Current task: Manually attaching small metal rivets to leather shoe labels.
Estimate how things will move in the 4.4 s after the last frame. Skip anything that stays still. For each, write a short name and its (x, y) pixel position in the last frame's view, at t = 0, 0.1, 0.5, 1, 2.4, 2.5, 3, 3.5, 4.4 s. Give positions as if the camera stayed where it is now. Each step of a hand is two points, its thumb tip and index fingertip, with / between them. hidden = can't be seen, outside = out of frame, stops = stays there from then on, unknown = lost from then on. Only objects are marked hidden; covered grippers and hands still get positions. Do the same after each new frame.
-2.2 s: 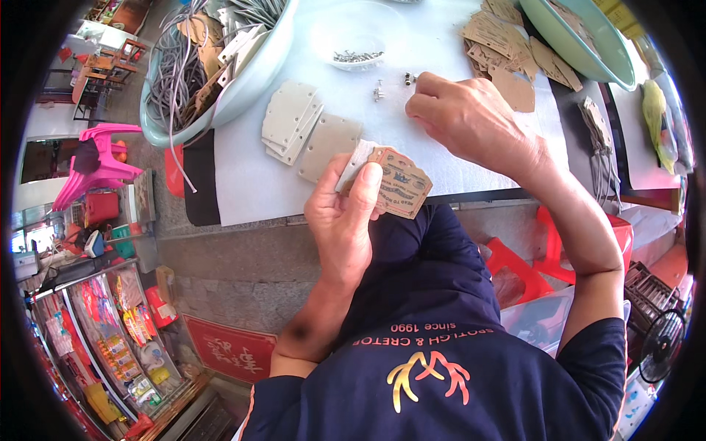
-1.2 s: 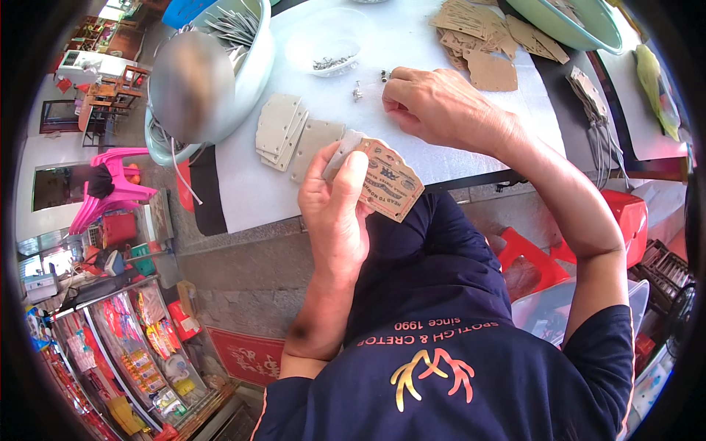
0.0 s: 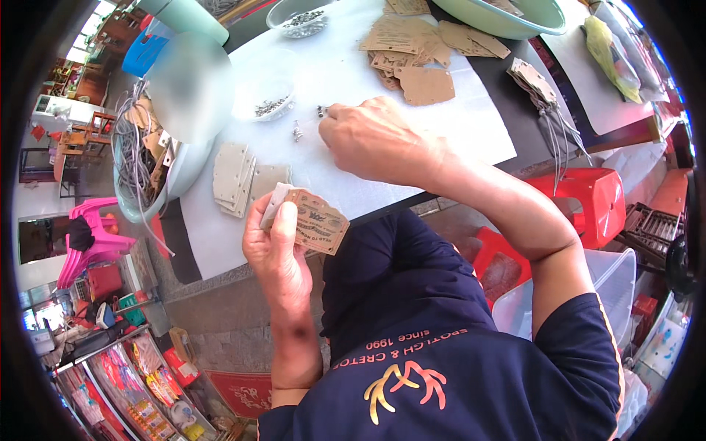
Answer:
stack of brown printed and grey labels: (312, 220) (315, 218) (333, 208) (333, 201) (338, 193) (342, 194) (342, 196) (337, 198) (323, 180)
left hand: (285, 209)/(282, 191) (291, 208)/(286, 188) (305, 193)/(305, 173) (310, 187)/(307, 164) (327, 196)/(314, 182) (330, 194)/(319, 179) (322, 187)/(320, 176) (328, 194)/(319, 182) (301, 167)/(301, 161)
right hand: (339, 138)/(347, 135) (343, 136)/(349, 130) (337, 153)/(339, 161) (331, 164)/(330, 167) (348, 141)/(329, 143) (344, 142)/(328, 144) (341, 147)/(328, 151) (335, 156)/(332, 171) (333, 163)/(339, 156)

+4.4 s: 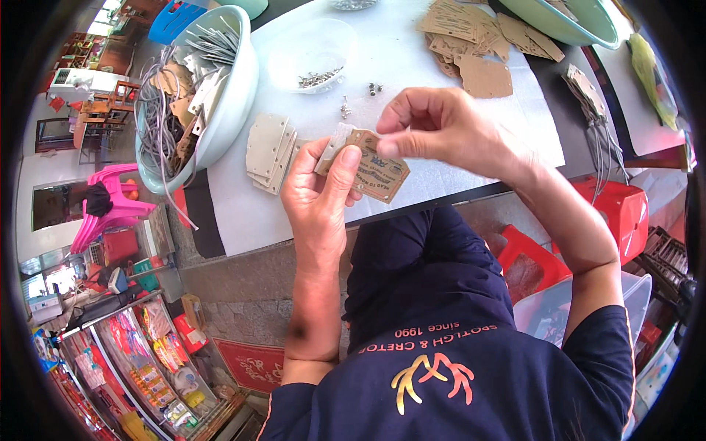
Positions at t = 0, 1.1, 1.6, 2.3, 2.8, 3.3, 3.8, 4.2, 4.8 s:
stack of brown printed and grey labels: (371, 165) (367, 175) (365, 164) (360, 162) (359, 158) (363, 156) (362, 156) (354, 180) (327, 224)
left hand: (349, 148)/(347, 141) (324, 185)/(355, 170) (316, 173)/(342, 149) (338, 161)/(346, 136) (332, 160)/(334, 133) (313, 162)/(339, 130) (308, 160)/(347, 134) (298, 185)/(341, 150) (266, 235)/(304, 197)
right hand: (384, 148)/(388, 140) (405, 171)/(398, 161) (395, 168)/(402, 148) (385, 162)/(386, 135) (390, 157)/(390, 144) (400, 157)/(402, 140) (413, 166)/(415, 153) (406, 194)/(402, 182) (409, 110)/(410, 103)

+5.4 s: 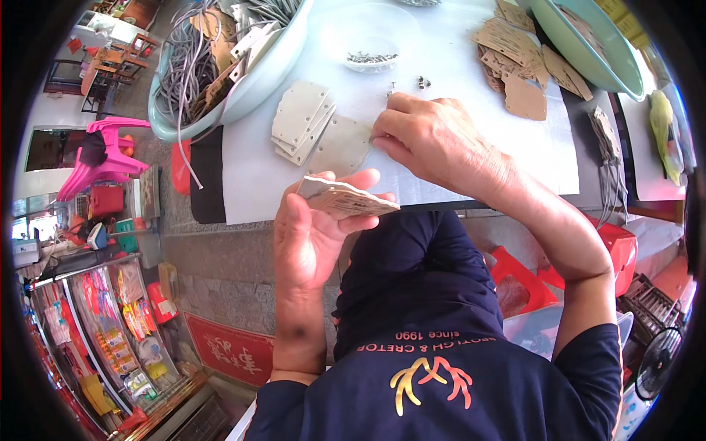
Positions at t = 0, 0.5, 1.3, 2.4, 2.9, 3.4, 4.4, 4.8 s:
stack of brown printed and grey labels: (345, 198) (370, 175) (406, 173) (400, 176) (405, 171) (417, 180) (418, 172) (414, 163)
left hand: (279, 200)/(327, 166) (309, 167)/(359, 145) (349, 159)/(403, 153) (346, 163)/(399, 157) (351, 158)/(400, 147) (380, 163)/(415, 163) (395, 162)/(414, 164) (404, 164)/(408, 147)
right hand: (386, 141)/(393, 135) (449, 117)/(453, 111) (461, 117)/(456, 114) (449, 123)/(443, 115) (447, 119)/(456, 116) (445, 167)/(437, 175) (444, 178)/(446, 173) (435, 158)/(442, 165)

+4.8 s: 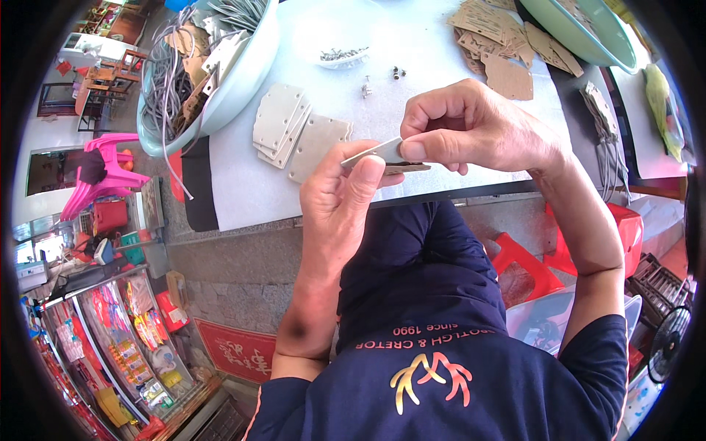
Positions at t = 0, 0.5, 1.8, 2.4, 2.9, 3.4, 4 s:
stack of brown printed and grey labels: (387, 157) (385, 146) (387, 169) (383, 178) (379, 172) (360, 167) (360, 149)
left hand: (375, 158)/(383, 141) (392, 169)/(353, 117) (368, 151)/(354, 146) (377, 161)/(365, 154) (369, 151)/(351, 135) (322, 159)/(355, 125) (331, 142)/(352, 114)
right hand: (405, 150)/(418, 156) (403, 128)/(406, 139) (391, 124)/(393, 140) (393, 139)/(401, 151) (399, 155)/(396, 150) (388, 149)/(380, 145) (390, 134)/(406, 127)

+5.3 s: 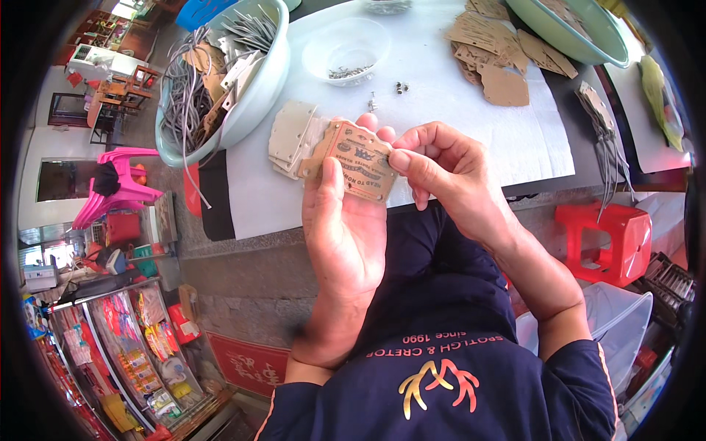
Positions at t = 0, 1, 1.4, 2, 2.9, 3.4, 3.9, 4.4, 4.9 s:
stack of brown printed and grey labels: (354, 160) (357, 162) (355, 165) (354, 165) (341, 169) (334, 171) (337, 170) (339, 169) (342, 168)
left hand: (320, 161)/(344, 120) (326, 168)/(339, 120) (322, 175)/(334, 124) (331, 170)/(334, 128) unknown
right hand: (398, 154)/(398, 156) (398, 158)/(398, 154) (398, 157)/(395, 159) (397, 157)/(394, 156) (393, 91)/(388, 86) (392, 96)/(396, 92) (402, 82)/(405, 79) (389, 91)/(397, 86) (394, 89)/(397, 83)

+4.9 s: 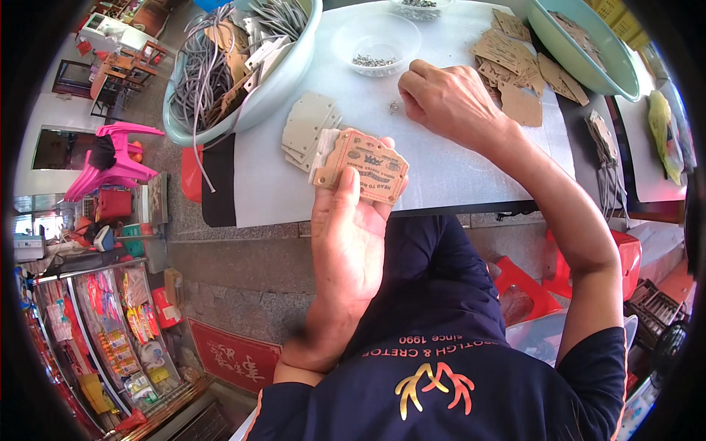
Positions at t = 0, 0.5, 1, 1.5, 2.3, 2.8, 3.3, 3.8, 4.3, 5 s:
stack of brown printed and grey labels: (362, 165) (381, 160) (393, 165) (391, 166) (388, 163) (386, 162) (378, 158) (377, 157) (361, 168) (356, 172)
left hand: (348, 172)/(355, 135) (367, 168)/(372, 132) (376, 172)/(382, 132) (374, 174)/(375, 136) (373, 171)/(377, 136) (373, 170)/(373, 135) (367, 167)/(367, 133) (362, 162)/(366, 131) (363, 172)/(354, 136) (357, 176)/(349, 141)
right hand: (415, 94)/(418, 89) (407, 141)/(406, 146) (419, 144)/(421, 160) (421, 148)/(427, 163) (425, 156)/(412, 154) (421, 154)/(410, 156) (418, 148)/(407, 147) (423, 159)/(420, 163) (418, 128)/(418, 128) (400, 100)/(405, 95)

